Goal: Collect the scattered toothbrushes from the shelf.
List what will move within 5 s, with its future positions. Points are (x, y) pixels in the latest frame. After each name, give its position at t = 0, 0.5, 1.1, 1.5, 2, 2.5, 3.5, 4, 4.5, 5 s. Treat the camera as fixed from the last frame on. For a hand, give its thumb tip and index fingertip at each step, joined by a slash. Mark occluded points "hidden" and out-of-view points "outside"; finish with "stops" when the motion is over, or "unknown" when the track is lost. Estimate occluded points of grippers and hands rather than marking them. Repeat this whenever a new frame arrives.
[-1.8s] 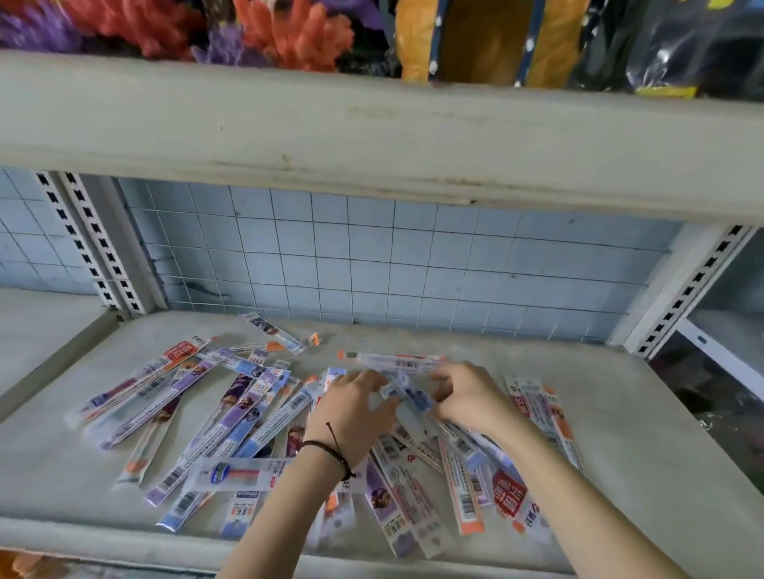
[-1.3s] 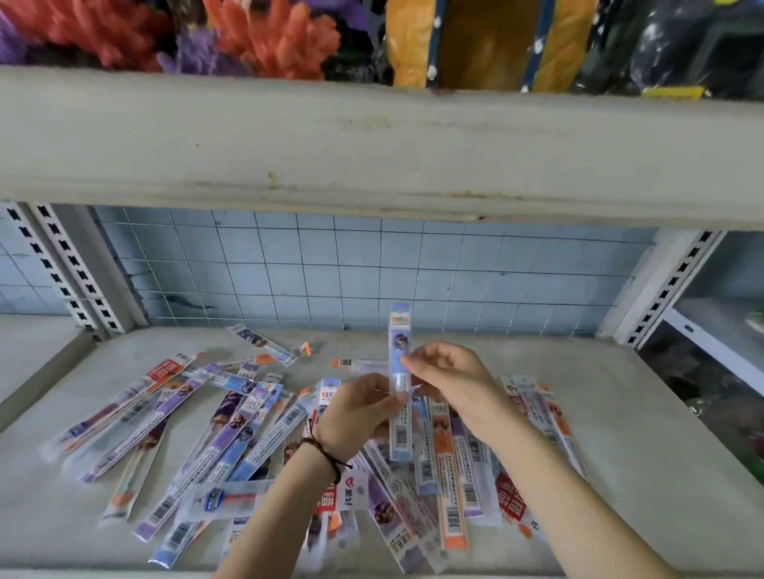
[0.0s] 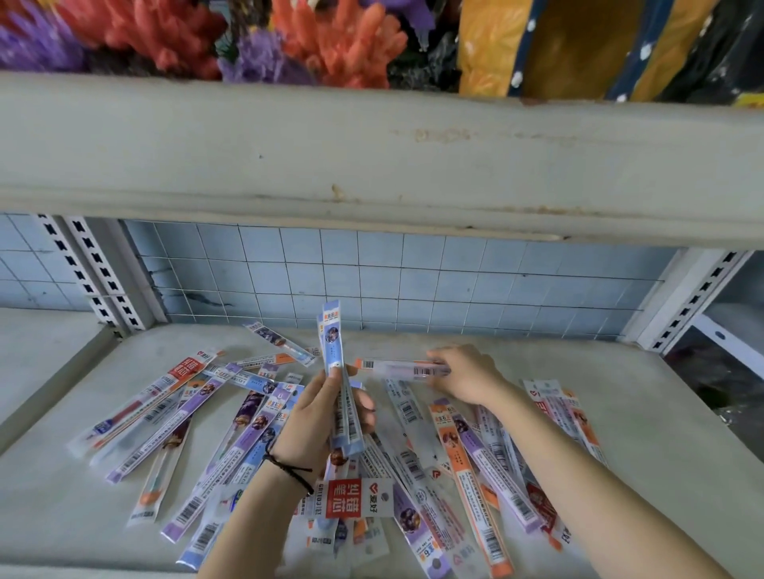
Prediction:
bunch of packaged toothbrushes: (339, 377) (328, 361) (312, 340) (335, 374) (373, 380) (359, 370) (364, 355) (482, 405) (533, 439) (536, 439)
orange toothbrush pack: (403, 369) (398, 330) (356, 371) (407, 366) (379, 385) (363, 371) hidden hidden hidden hidden
clear pink toothbrush pack: (418, 372) (427, 342) (424, 390) (469, 344) (448, 336) (412, 353) (368, 368) (486, 408) (542, 442) hidden
clear red-label toothbrush packs: (563, 424) (563, 424) (563, 424) (563, 424) (563, 424) (563, 424) (563, 424) (576, 440) (603, 444) (623, 428)
left hand: (340, 366)/(358, 376) (345, 356)/(352, 359) (343, 343)/(343, 353) (326, 351)/(366, 364) (393, 387)/(400, 392) (394, 384)/(394, 386) (390, 347)/(404, 361) (472, 370)/(511, 401) (524, 401)/(561, 429) (550, 414)/(564, 422)
right hand: (428, 378)/(426, 364) (409, 349)/(412, 352) (402, 403)/(398, 387) (450, 338)/(451, 338) (437, 312)/(423, 318) (433, 321)/(421, 331) (407, 398)/(410, 409) (543, 433)/(575, 410) (581, 457)/(601, 440) (601, 437)/(605, 427)

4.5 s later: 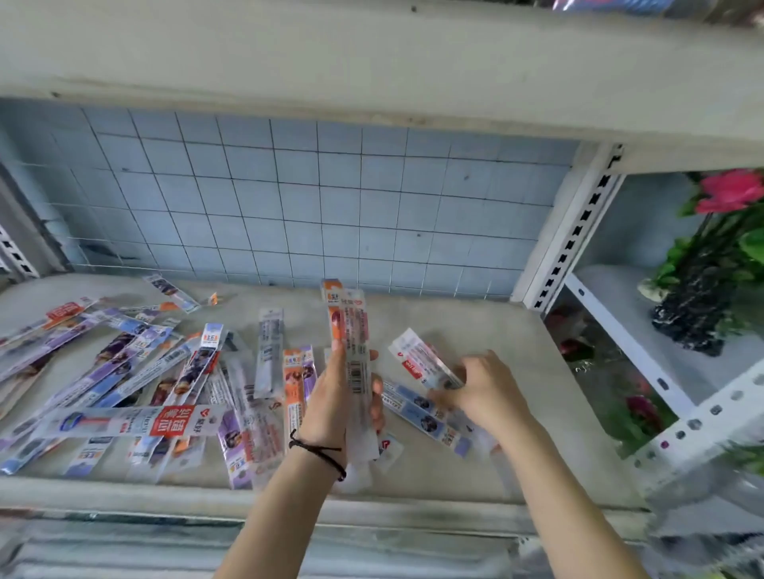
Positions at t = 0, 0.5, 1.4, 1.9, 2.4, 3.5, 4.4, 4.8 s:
bunch of packaged toothbrushes: (351, 370) (355, 370) (398, 395) (318, 374) (328, 366) (363, 384) (228, 356) (235, 346)
clear red-label toothbrush packs: (444, 384) (463, 369) (462, 400) (352, 383) hidden hidden hidden hidden
blue toothbrush packs: (424, 418) (424, 418) (424, 418) (404, 403) (435, 347) (420, 352) (253, 357) (263, 352)
orange, purple and red toothbrush packs: (300, 394) (300, 394) (300, 394) (300, 394) (300, 394) (300, 394) (306, 411) (312, 387)
left hand: (344, 335)/(381, 362) (369, 348)/(386, 356) (438, 407)/(445, 402) (338, 362)/(335, 361) (354, 355)/(363, 350) (410, 377)/(421, 369) (262, 350)/(277, 340) (266, 342)/(272, 336)
right hand: (424, 396)/(450, 383) (437, 376)/(442, 367) (413, 337)/(411, 333) (405, 424)/(415, 388) (445, 362)/(451, 358) (445, 334)/(458, 334) (296, 381)/(337, 354) (296, 382)/(320, 330)

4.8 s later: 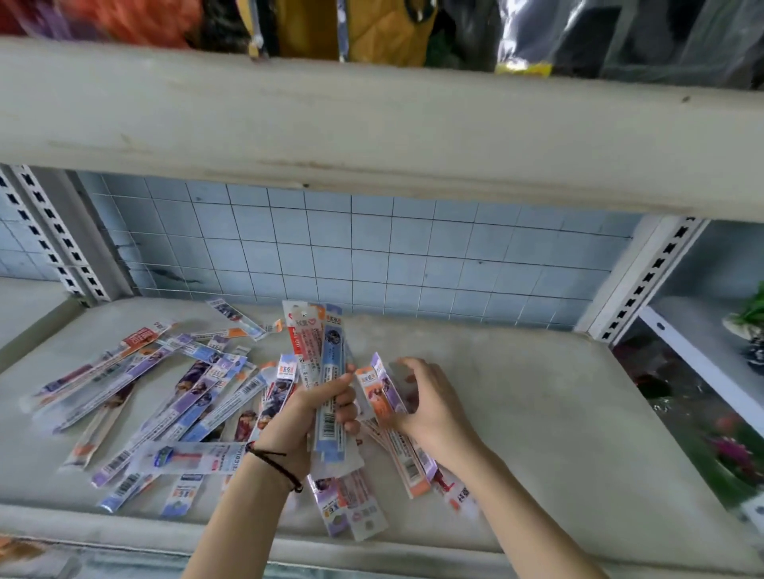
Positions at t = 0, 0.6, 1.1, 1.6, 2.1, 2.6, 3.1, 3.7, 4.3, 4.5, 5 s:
bunch of packaged toothbrushes: (325, 384) (324, 384) (354, 389) (368, 383) (349, 380) (320, 366) (323, 376) (364, 375) (321, 361) (330, 362) (302, 352)
blue toothbrush packs: (331, 382) (331, 380) (360, 387) (368, 383) hidden hidden hidden hidden hidden hidden hidden
orange, purple and red toothbrush packs: (398, 426) (422, 413) (435, 381) (409, 366) (379, 368) (335, 350) hidden hidden hidden hidden hidden
orange and red-label toothbrush packs: hidden (426, 464) (426, 464) (426, 464) (426, 464) (424, 449) (445, 420) (450, 394) (421, 422) (413, 427) (387, 391)
left hand: (357, 381)/(358, 373) (356, 382)/(358, 375) (386, 386)/(394, 380) (389, 375)/(404, 373) (389, 392)/(389, 382) (357, 374)/(363, 352) (359, 373)/(360, 363) (388, 371)/(398, 361) (366, 352)/(364, 352) (372, 359)/(378, 359) (358, 351)/(350, 345)
right hand: (375, 419)/(395, 363) (403, 415)/(416, 374) (428, 371)/(423, 367) (404, 349)/(396, 354) (380, 353)/(383, 350) (387, 402)/(404, 390) (429, 422)/(438, 384) (426, 374)/(424, 371) (398, 393)/(396, 409) (385, 400)/(388, 415) (396, 424)/(401, 418)

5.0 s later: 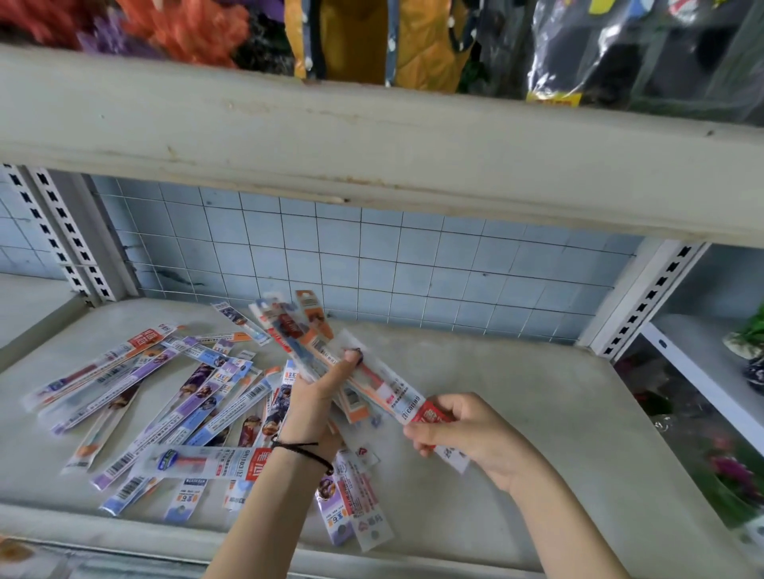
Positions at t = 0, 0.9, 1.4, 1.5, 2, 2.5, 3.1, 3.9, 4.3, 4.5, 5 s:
bunch of packaged toothbrushes: (310, 358) (386, 393) (453, 358) (466, 360) (464, 372) (305, 350) (241, 353) (179, 360) (198, 350) (218, 347) (227, 353)
orange and red-label toothbrush packs: (400, 400) (422, 405) (487, 364) hidden hidden hidden hidden hidden hidden hidden hidden
clear white toothbrush pack: hidden (358, 367) (358, 367) (358, 367) (358, 367) (358, 367) (339, 348) (206, 365) (225, 359) (240, 352) hidden
purple and red toothbrush packs: (278, 416) (278, 416) (278, 416) (278, 416) (278, 416) hidden hidden (276, 422) (323, 397) (329, 393) (361, 377)
orange and clear toothbrush packs: hidden hidden hidden hidden hidden hidden hidden hidden (313, 400) (317, 395) (337, 402)
left hand: (366, 359)/(357, 352) (396, 379)/(430, 390) (476, 401)/(471, 379) (482, 410)/(479, 393) (482, 425)/(467, 409) (347, 357)/(340, 362) (288, 359)/(294, 354) (211, 361)/(222, 347) (239, 356)/(248, 345) (253, 352)/(258, 340) (254, 370)/(268, 345)
right hand: (402, 434)/(408, 428) (447, 349)/(442, 347) (446, 327)/(486, 248) (443, 343)/(487, 254) (444, 348)/(454, 308) (381, 372)/(385, 381) (339, 369)/(346, 366) (266, 417)/(301, 388) (316, 384)/(332, 360) (314, 386)/(351, 374) (352, 369)/(363, 384)

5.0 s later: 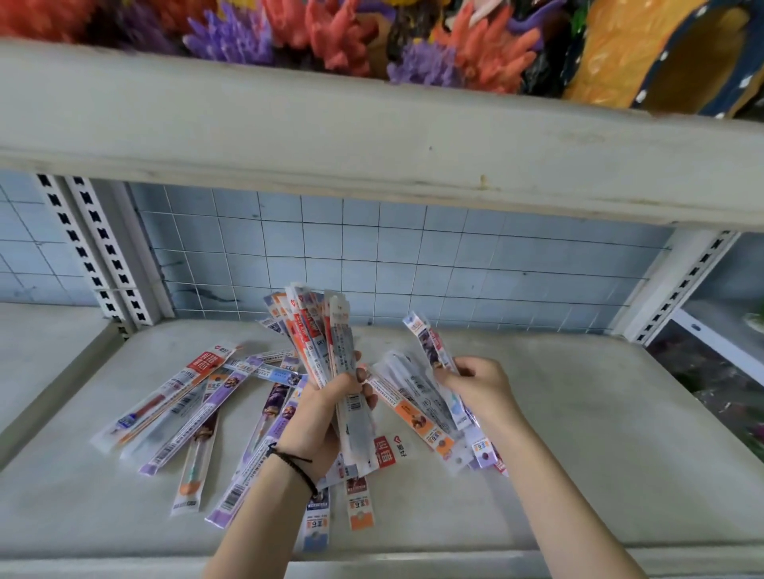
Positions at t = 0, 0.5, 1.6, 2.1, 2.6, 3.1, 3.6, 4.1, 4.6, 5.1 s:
bunch of packaged toothbrushes: (331, 370) (379, 369) (503, 383) (507, 396) (513, 373) (533, 370) (611, 386) (540, 364) (452, 370) (395, 366)
purple and red toothbrush packs: (448, 382) (486, 362) (533, 384) (526, 387) (519, 353) hidden hidden hidden hidden hidden
purple toothbrush pack: hidden hidden (554, 427) (569, 376) (551, 356) (549, 369) hidden hidden hidden hidden
clear red-label toothbrush pack: hidden (502, 437) (502, 437) (502, 437) (502, 437) (502, 437) (502, 437) (502, 437) (500, 422) (488, 357)
left hand: (365, 385)/(366, 358) (412, 390)/(413, 361) (558, 399)/(536, 377) (551, 408)/(529, 381) (561, 370)/(531, 357) (575, 382)/(551, 360) (643, 425)/(618, 396) (583, 387)/(559, 374) (483, 366)/(480, 367) (444, 376)/(425, 367)
right hand: (434, 375)/(449, 389) (477, 349)/(467, 354) (530, 359)/(504, 365) (574, 337)/(572, 343) (562, 376)/(571, 383) (598, 347)/(579, 342) (582, 342)/(587, 289) (586, 287)/(574, 274) (500, 405)/(486, 389) (484, 355)/(492, 355)

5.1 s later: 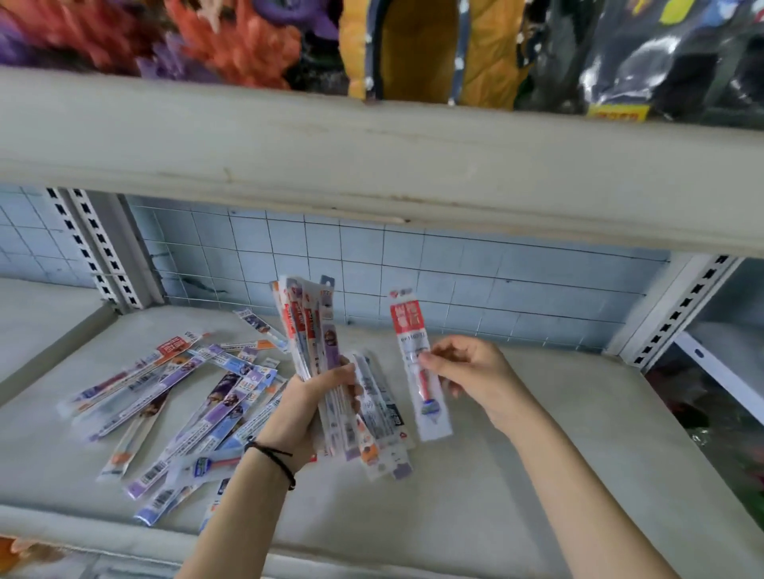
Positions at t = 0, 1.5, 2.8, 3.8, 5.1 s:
bunch of packaged toothbrushes: (318, 364) (273, 373) (296, 363) (275, 366) (389, 365)
clear red-label toothbrush pack: (419, 364) (275, 367) hidden hidden hidden
orange and clear toothbrush packs: (380, 415) (378, 404) (386, 370) (342, 361) (417, 417)
left hand: (362, 378)/(355, 369) (304, 386)/(313, 368) (344, 363)/(339, 367) (329, 348)/(331, 345) (426, 385)/(435, 387)
right hand: (419, 362)/(426, 363) (372, 423)/(397, 409) (382, 392)/(379, 377) (375, 405)/(375, 398) (438, 375)/(439, 371)

